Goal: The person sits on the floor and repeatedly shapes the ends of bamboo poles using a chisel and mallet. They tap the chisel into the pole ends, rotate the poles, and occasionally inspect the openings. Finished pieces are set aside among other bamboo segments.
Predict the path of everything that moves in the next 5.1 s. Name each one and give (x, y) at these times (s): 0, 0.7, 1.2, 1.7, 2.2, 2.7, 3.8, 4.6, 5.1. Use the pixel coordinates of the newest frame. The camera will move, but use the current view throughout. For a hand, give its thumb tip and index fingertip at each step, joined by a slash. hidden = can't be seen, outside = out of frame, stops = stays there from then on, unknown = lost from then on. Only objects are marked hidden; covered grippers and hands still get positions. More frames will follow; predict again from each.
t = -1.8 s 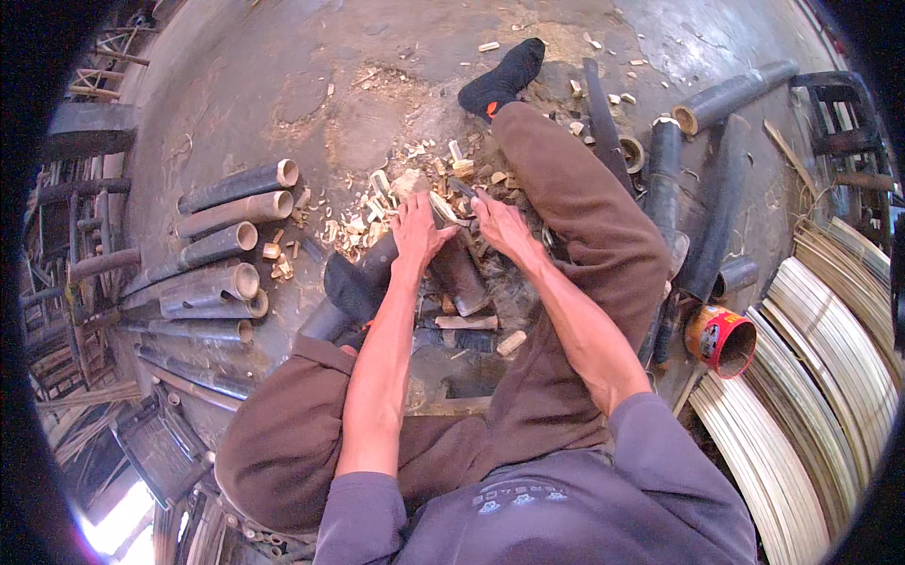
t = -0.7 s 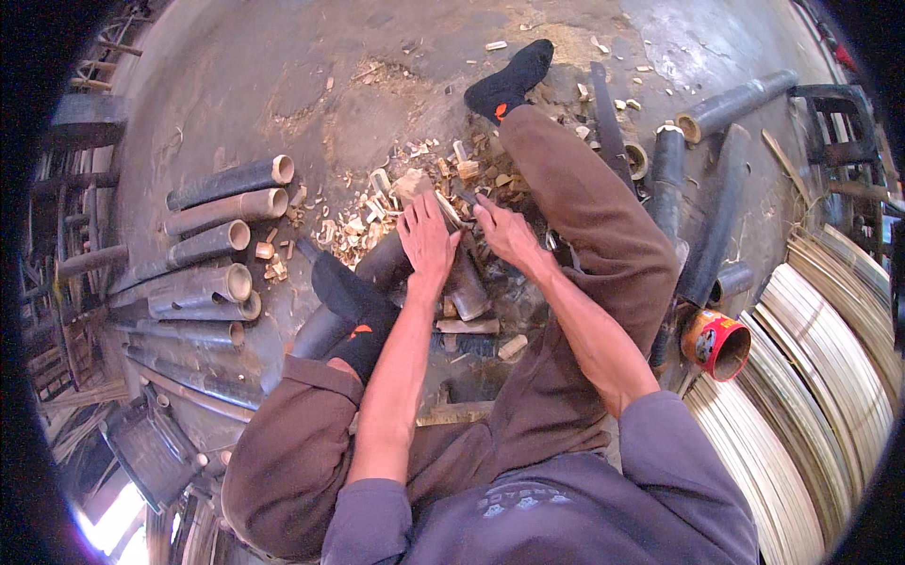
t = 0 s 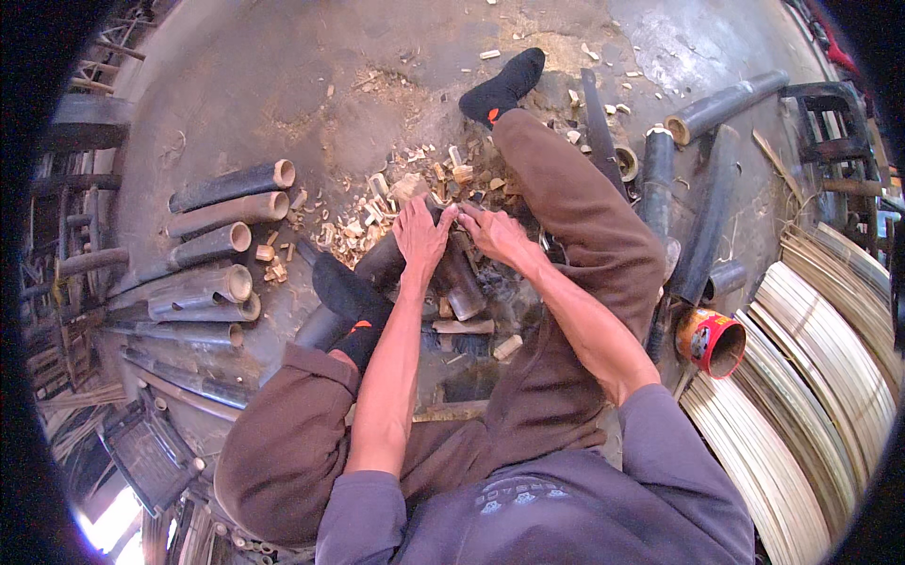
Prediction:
dark carving knife: (458, 209) (466, 208) (454, 214) (455, 208) (470, 192) (458, 216) (463, 216) (475, 211) (475, 202)
left hand: (453, 209)/(421, 195) (447, 235)/(417, 198) (453, 216)/(417, 194) (449, 206)/(417, 192) (437, 236)/(426, 191) (456, 226)/(427, 188) (459, 219)/(429, 189) (457, 227)/(429, 186) (462, 210)/(437, 190)
right hand: (466, 217)/(471, 215) (475, 216)/(473, 207) (463, 220)/(459, 213) (461, 214)/(463, 209) (483, 200)/(481, 192) (468, 228)/(466, 211) (476, 230)/(471, 217) (477, 223)/(474, 212) (478, 198)/(477, 199)

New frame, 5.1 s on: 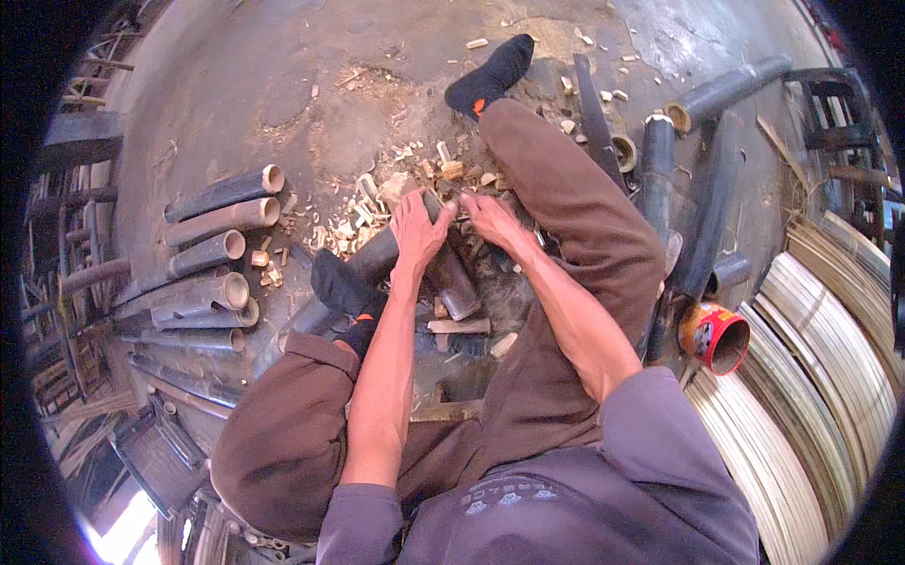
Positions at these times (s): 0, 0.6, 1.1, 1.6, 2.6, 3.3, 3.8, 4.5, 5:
thick dark bamboo pole: (363, 266) (354, 269) (360, 269) (355, 271) (361, 276) (342, 281) (327, 321) (359, 301) (366, 286)
dark carving knife: (458, 201) (444, 217) (458, 203) (442, 215) (457, 197) (488, 193) stops
left hand: (444, 210)/(418, 192) (442, 224)/(409, 189) (447, 210)/(414, 195) (443, 222)/(406, 192) (447, 207)/(412, 197) (463, 281)/(445, 270) (299, 380)/(301, 338) (324, 366)/(319, 323) (323, 340)/(331, 303)
right hand: (460, 197)/(460, 197) (458, 224)/(453, 209) (464, 205)/(467, 205) (457, 223)/(450, 208) (467, 197)/(473, 199) (416, 184)/(419, 182) (382, 236)/(358, 214) (447, 224)/(436, 217) (467, 223)/(464, 220)

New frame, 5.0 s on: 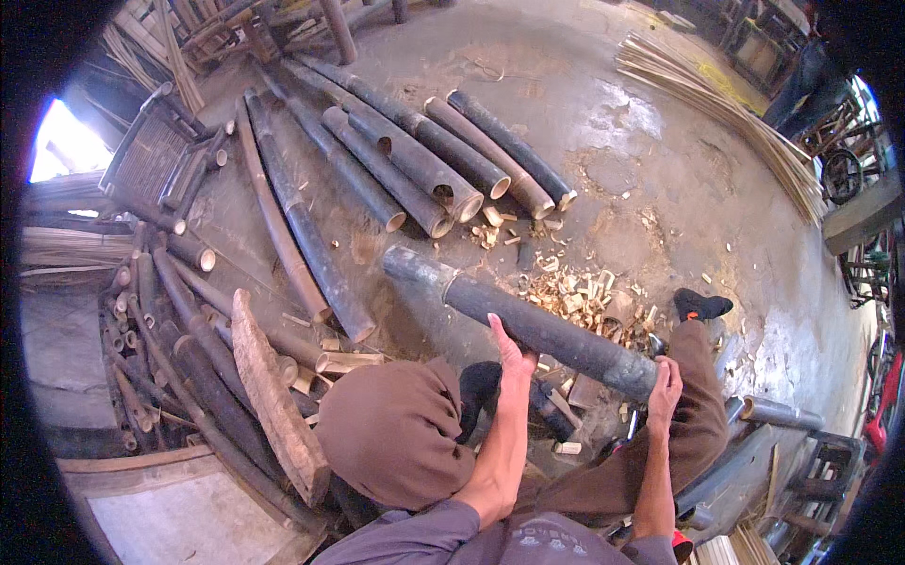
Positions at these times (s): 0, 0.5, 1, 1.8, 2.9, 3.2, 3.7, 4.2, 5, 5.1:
thick dark bamboo pole: (523, 323) (496, 297) (568, 313) (751, 489) stops
left hand: (490, 317)/(516, 306) (466, 297)/(503, 281) (544, 294)/(567, 264) (689, 268)/(692, 239) (386, 354)/(387, 352) (418, 376)/(416, 373) (424, 386)/(421, 385) (429, 406)/(426, 403) (320, 358)/(331, 351) (319, 359)/(330, 353)
right hand: (667, 364)/(659, 361) (643, 369)/(636, 364) (578, 469)/(623, 405) (708, 520)/(700, 511) (713, 362)/(709, 357) (705, 342)/(700, 335) (704, 350)/(701, 338) (730, 356)/(724, 335) (701, 335)/(696, 317) (703, 332)/(697, 317)

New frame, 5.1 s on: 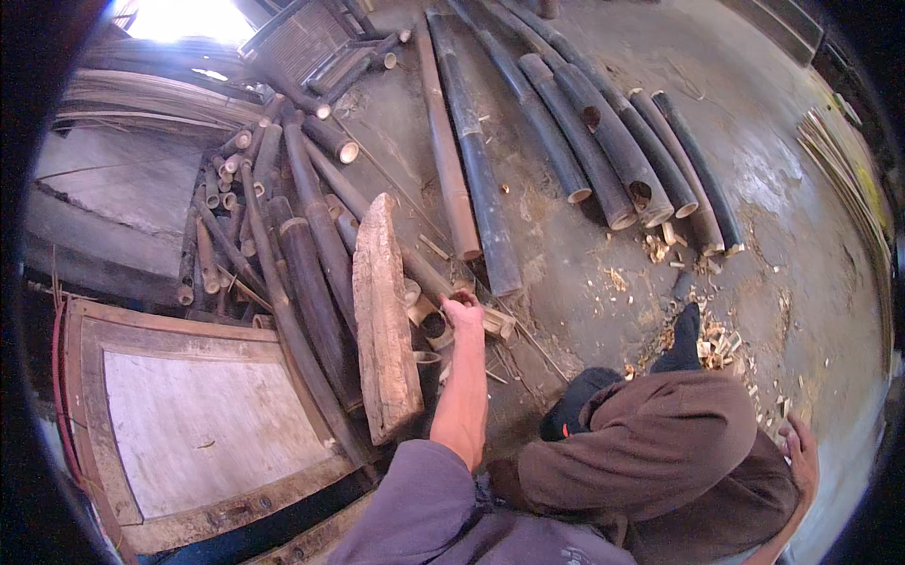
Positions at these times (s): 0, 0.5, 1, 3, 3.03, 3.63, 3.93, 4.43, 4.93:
long light brown bamboo pole: (359, 208) (406, 206) (444, 221) (590, 15) (604, 50) (757, 307) (740, 336) (785, 305) (750, 325)
left hand: (434, 293)/(449, 292) (493, 269)/(508, 277) (570, 307)/(587, 323) outside outside (663, 155)/(669, 152) (694, 309)/(688, 252) (633, 216)/(626, 216) (693, 253)/(693, 263)
right hand: (793, 432)/(792, 415) (793, 429)/(789, 417) (626, 284)/(623, 274) unknown

